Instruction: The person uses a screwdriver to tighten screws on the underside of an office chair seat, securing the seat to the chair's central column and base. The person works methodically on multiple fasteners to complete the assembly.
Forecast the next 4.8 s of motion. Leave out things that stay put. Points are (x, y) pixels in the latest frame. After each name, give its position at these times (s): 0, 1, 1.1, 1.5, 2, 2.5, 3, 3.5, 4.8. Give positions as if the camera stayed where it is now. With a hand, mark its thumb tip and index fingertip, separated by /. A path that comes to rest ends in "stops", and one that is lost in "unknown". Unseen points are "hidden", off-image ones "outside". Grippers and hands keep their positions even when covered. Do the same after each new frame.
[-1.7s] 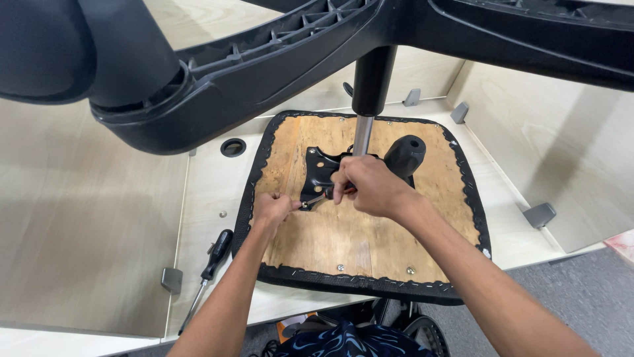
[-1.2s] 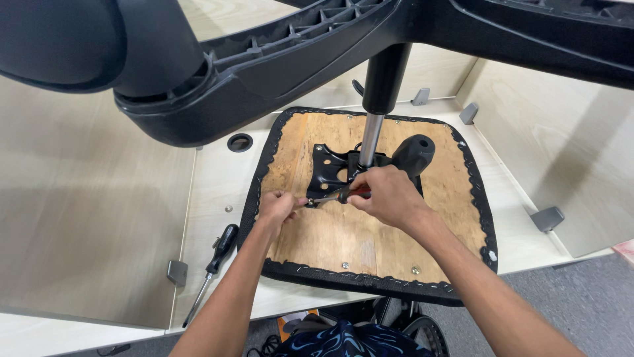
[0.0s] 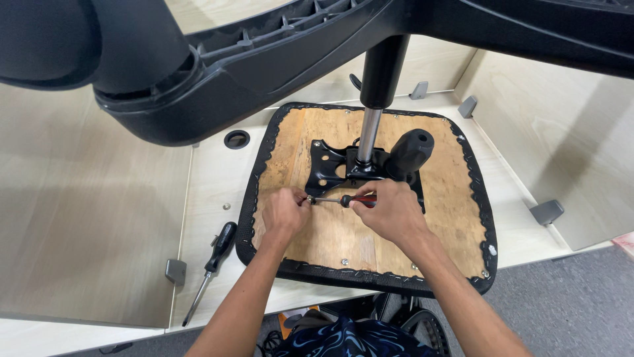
red and black screwdriver: (347, 201) (345, 208) (345, 208) (343, 210) (338, 211) (341, 214) (339, 211) (333, 216) (343, 218)
right hand: (355, 206)/(359, 199) (351, 215)/(359, 209) (351, 216)/(359, 209) (348, 218)/(356, 212) (343, 221)/(351, 210) (347, 227)/(354, 215) (347, 223)/(354, 206) (340, 231)/(344, 216) (351, 232)/(356, 217)

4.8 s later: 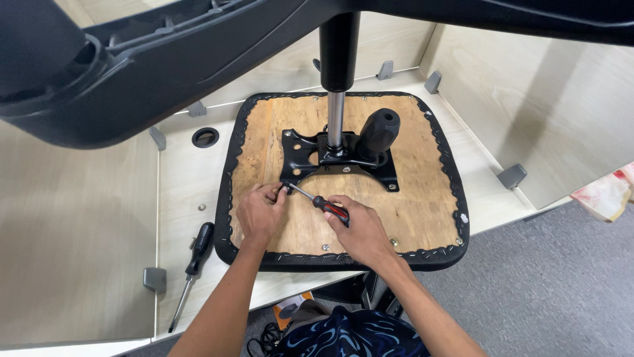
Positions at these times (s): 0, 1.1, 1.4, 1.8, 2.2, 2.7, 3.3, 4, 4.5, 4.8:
red and black screwdriver: (319, 202) (318, 199) (318, 201) (319, 201) (321, 202) (320, 202) (317, 189) (318, 192) stops
left hand: (284, 190)/(281, 186) (287, 184)/(275, 186) (280, 181)/(275, 193) (289, 192)/(281, 193) (289, 186)/(277, 190) (290, 183)/(281, 194) (290, 187)/(278, 188) (290, 185)/(273, 199) (285, 182)/(277, 195) (287, 181)/(274, 203)
right hand: (328, 215)/(332, 201) (326, 214)/(329, 200) (326, 213)/(330, 200) (329, 215)/(332, 202) (329, 214)/(333, 200) (330, 215)/(332, 200) (326, 201)/(329, 189) (327, 205)/(329, 192) (328, 209)/(329, 196) (329, 211)/(330, 199)

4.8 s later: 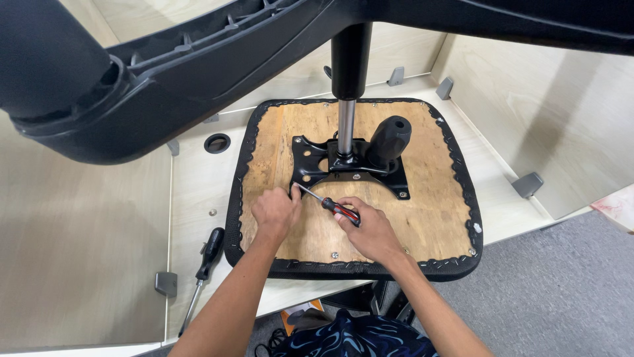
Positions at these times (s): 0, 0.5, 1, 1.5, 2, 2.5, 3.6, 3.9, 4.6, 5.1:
red and black screwdriver: (328, 203) (328, 211) (332, 214) (333, 214) (330, 217) (337, 210) stops
left hand: (296, 187)/(283, 208) (297, 199)/(285, 186) (297, 202)/(291, 196) (297, 205)/(286, 190) (300, 209)/(289, 199) (300, 207)/(291, 200) (301, 197)/(287, 198) (300, 192)/(289, 197) (300, 191)/(288, 199) (286, 201)/(284, 199)
right hand: (338, 218)/(339, 206) (339, 225)/(339, 211) (341, 228)/(345, 216) (342, 229)/(344, 214) (340, 233)/(339, 218) (349, 227)/(349, 210) (344, 228)/(347, 208) (344, 230)/(346, 211) (343, 230)/(341, 212) (346, 234)/(349, 214)

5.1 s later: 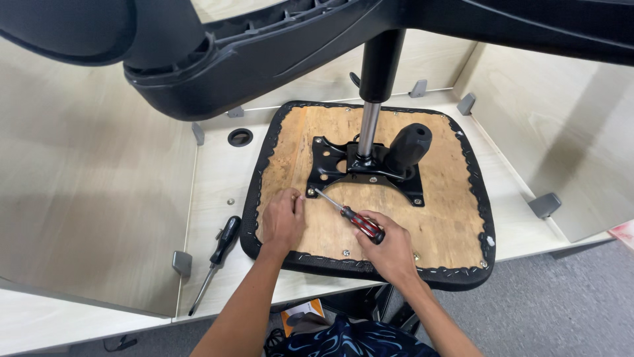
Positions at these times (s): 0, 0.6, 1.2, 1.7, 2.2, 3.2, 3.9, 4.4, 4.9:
red and black screwdriver: (348, 213) (338, 210) (339, 208) (341, 208) (343, 205) (331, 171) (317, 167) (319, 167) (322, 177)
right hand: (356, 234)/(361, 215) (353, 229)/(351, 211) (353, 225)/(349, 210) (354, 226)/(353, 212) (357, 224)/(357, 210) (324, 169)/(343, 150) (309, 162)/(315, 141) (305, 159)/(314, 151) (325, 180)/(319, 163)

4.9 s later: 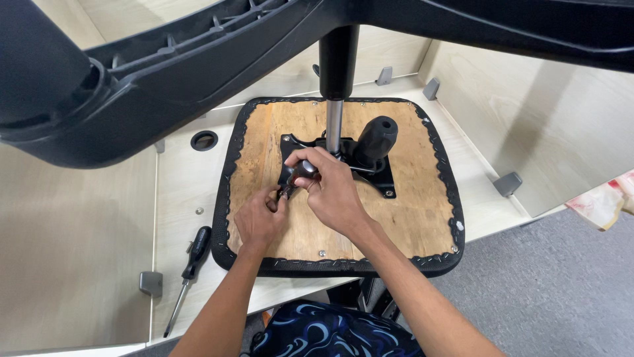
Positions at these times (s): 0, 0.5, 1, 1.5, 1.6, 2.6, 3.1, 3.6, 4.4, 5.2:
red and black screwdriver: (295, 178) (295, 174) (296, 169) (301, 165) (305, 170) (306, 172) (306, 177) (310, 182) (313, 187) (323, 200)
small metal screw: (280, 197) (282, 194) (281, 190) (288, 188) (290, 189) (285, 191) (281, 190) (283, 195) (282, 196) (277, 195)
left hand: (284, 202)/(278, 191) (281, 204)/(281, 192) (279, 202)/(280, 188) (287, 207)/(284, 185) (288, 208)/(287, 187) (282, 209)/(276, 190) (281, 208)/(275, 191) (281, 214)/(278, 196) (277, 212)/(274, 199) (277, 205)/(279, 194)
right hand: (298, 182)/(291, 165) (289, 178)/(288, 166) (290, 159)/(292, 152) (290, 149)/(303, 143) (300, 150)/(312, 144) (313, 174)/(309, 162) (313, 169)/(323, 175) (306, 183)/(314, 176) (319, 181)/(329, 192) (330, 212)/(337, 203)

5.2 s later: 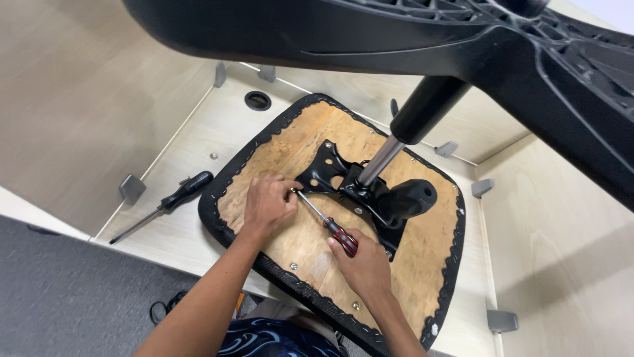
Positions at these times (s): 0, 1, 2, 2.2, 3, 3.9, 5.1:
red and black screwdriver: (330, 224) (323, 229) (337, 250) (331, 249) (328, 247) (329, 237) (333, 234)
left hand: (288, 197)/(296, 190) (300, 191)/(296, 183) (293, 184)/(289, 180) (293, 184)/(290, 180) (295, 184)/(286, 188) (291, 193)/(291, 190) (290, 187)/(299, 182)
right hand: (329, 239)/(340, 235) (319, 253)/(321, 250) (336, 274)/(349, 267) (331, 273)/(345, 264) (328, 271)/(341, 259) (329, 259)/(341, 247) (334, 257)/(347, 247)

